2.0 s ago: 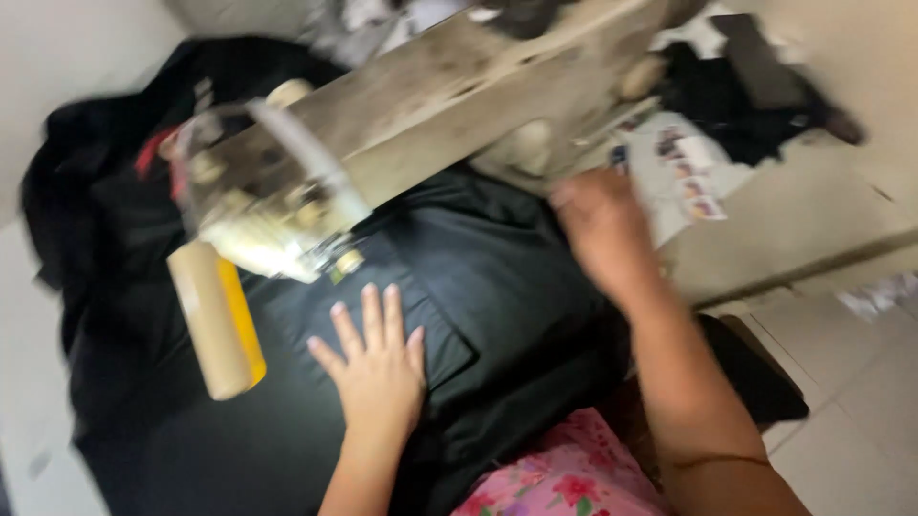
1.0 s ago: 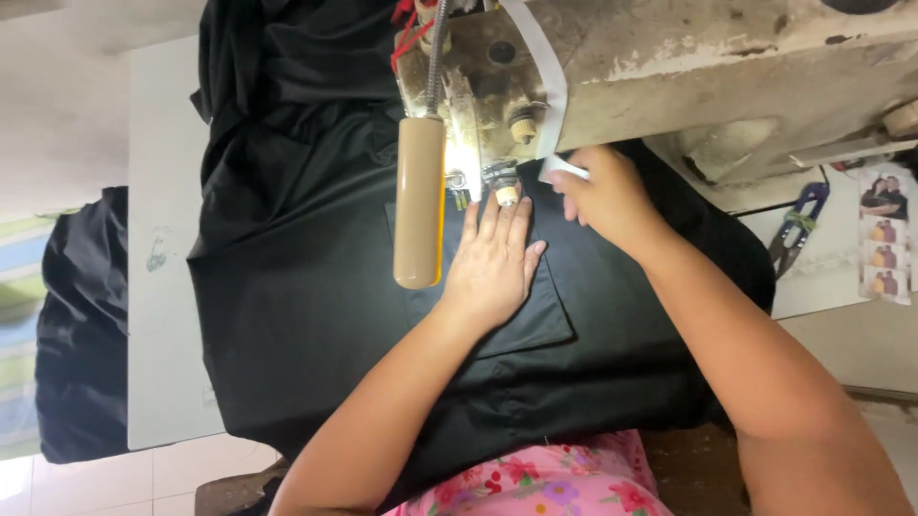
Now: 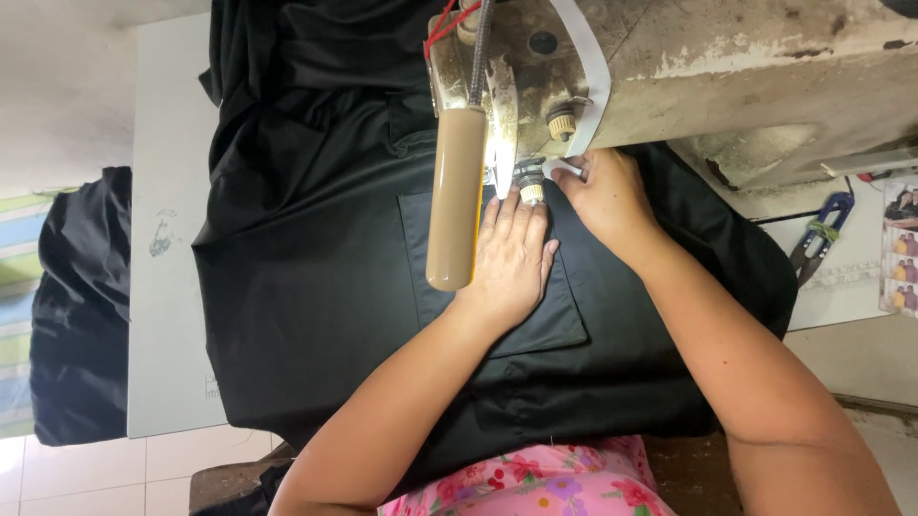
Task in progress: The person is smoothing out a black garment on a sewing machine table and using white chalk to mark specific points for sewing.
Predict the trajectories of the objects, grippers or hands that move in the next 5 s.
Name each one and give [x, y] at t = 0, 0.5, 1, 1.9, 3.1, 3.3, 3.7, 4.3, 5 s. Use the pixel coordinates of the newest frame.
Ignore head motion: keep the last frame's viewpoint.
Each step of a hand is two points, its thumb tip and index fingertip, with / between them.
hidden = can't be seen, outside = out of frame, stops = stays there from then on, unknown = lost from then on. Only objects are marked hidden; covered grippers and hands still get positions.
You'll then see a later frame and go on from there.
white tailor's chalk: [562, 168] [567, 203] [596, 308] [585, 362] [524, 367] [507, 370] [475, 378] [402, 395] [333, 385]
left hand: [558, 245]/[543, 206] [571, 327]/[547, 263] [579, 332]/[553, 263] [543, 323]/[571, 329] [543, 339]/[570, 322] [543, 343]/[564, 325] [518, 336]/[544, 320] [509, 288]/[542, 293] [372, 365]/[378, 356]
right hand: [548, 167]/[561, 166] [567, 211]/[570, 193] [596, 322]/[595, 298] [599, 368]/[595, 367] [545, 373]/[541, 372] [528, 375]/[525, 374] [499, 380]/[501, 379] [434, 390]/[439, 392] [446, 342]/[433, 336]

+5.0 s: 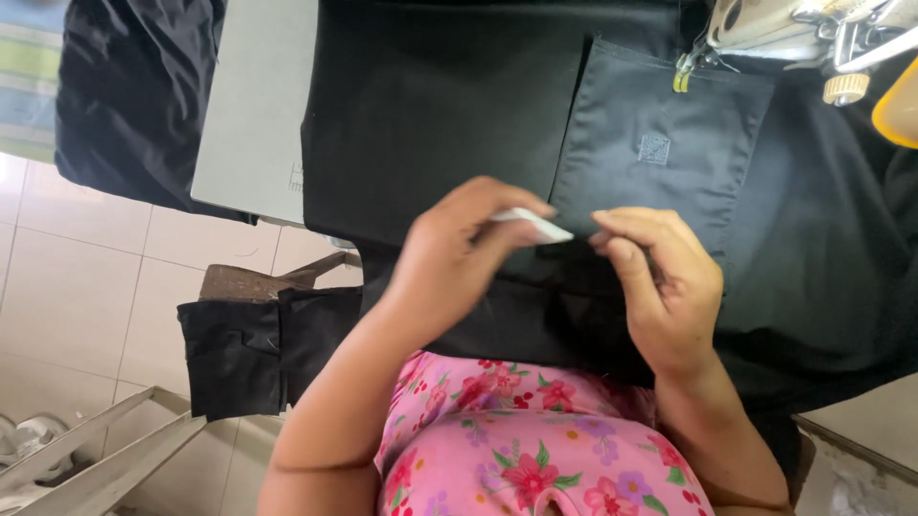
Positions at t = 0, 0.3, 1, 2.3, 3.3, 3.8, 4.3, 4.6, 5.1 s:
white tailor's chalk: [536, 225] [519, 256] [525, 241] [556, 124] [661, 133] outside outside stops
large black garment: [595, 151] [595, 151] [595, 151] [595, 151] [595, 151] [595, 151] [587, 135] [549, 140] [551, 120]
black fabric pocket piece: [654, 169] [654, 169] [654, 169] [654, 169] [654, 169] [654, 169] [636, 172] [584, 217] [590, 200]
left hand: [536, 224]/[546, 217] [518, 250]/[510, 211] [523, 235]/[517, 192] [558, 113]/[547, 68] [629, 140]/[661, 83] [545, 70]/[550, 66] [661, 14]/outside [594, 83]/[604, 43] outside
right hand: [618, 233]/[598, 222] [625, 210]/[615, 205] [629, 210]/[620, 207] [592, 243]/[589, 262] [693, 248]/[752, 182] outside [701, 135]/[734, 77] [687, 170]/[701, 144] [736, 72]/[743, 47]

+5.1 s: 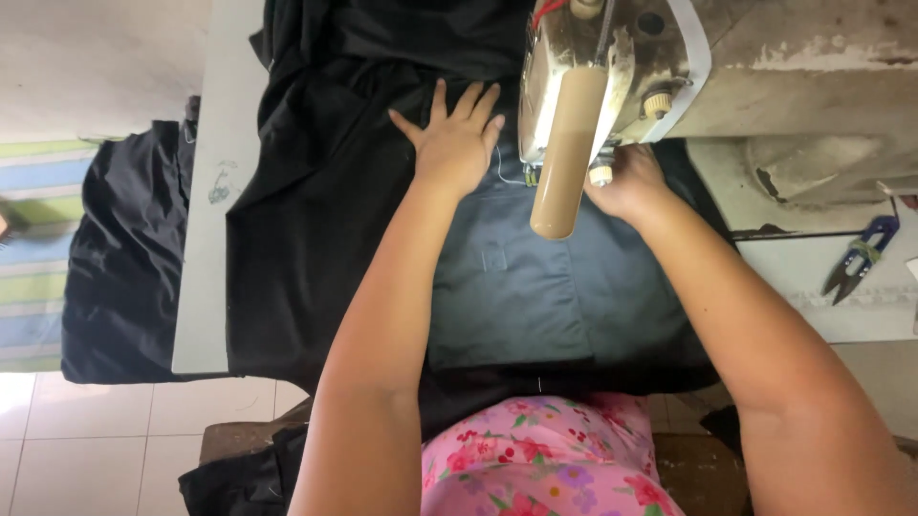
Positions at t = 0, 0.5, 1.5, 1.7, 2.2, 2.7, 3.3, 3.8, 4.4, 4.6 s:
large black garment: [456, 229] [436, 237] [444, 232] [445, 227] [440, 244] stops
black fabric pocket piece: [509, 280] [494, 310] [480, 321] [483, 320] [471, 331] [472, 339] [471, 332] [464, 331] [474, 316] [476, 315]
left hand: [498, 114]/[497, 85] [463, 171]/[456, 137] [491, 225]/[500, 207] [519, 167]/[528, 134] [484, 253]/[490, 239] [454, 269]/[487, 267] [510, 243]/[522, 245] [499, 231]/[505, 211] [512, 227]/[524, 227] [530, 225]/[533, 229]
right hand: [576, 161]/[580, 141] [564, 202]/[569, 187] [532, 312]/[544, 299] [507, 322]/[508, 266] [508, 329]/[509, 278] [487, 321]/[507, 303] [509, 323]/[526, 293] [510, 317]/[514, 322] [550, 300]/[542, 268] [552, 302]/[545, 266]

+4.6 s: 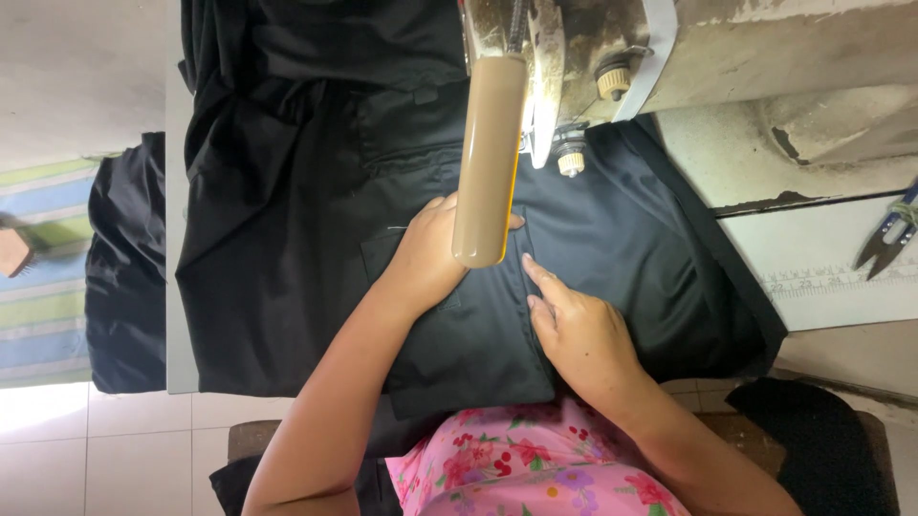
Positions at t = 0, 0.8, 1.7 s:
left hand: [499, 225]/[506, 227] [494, 227]/[509, 232] [511, 257]/[512, 243]

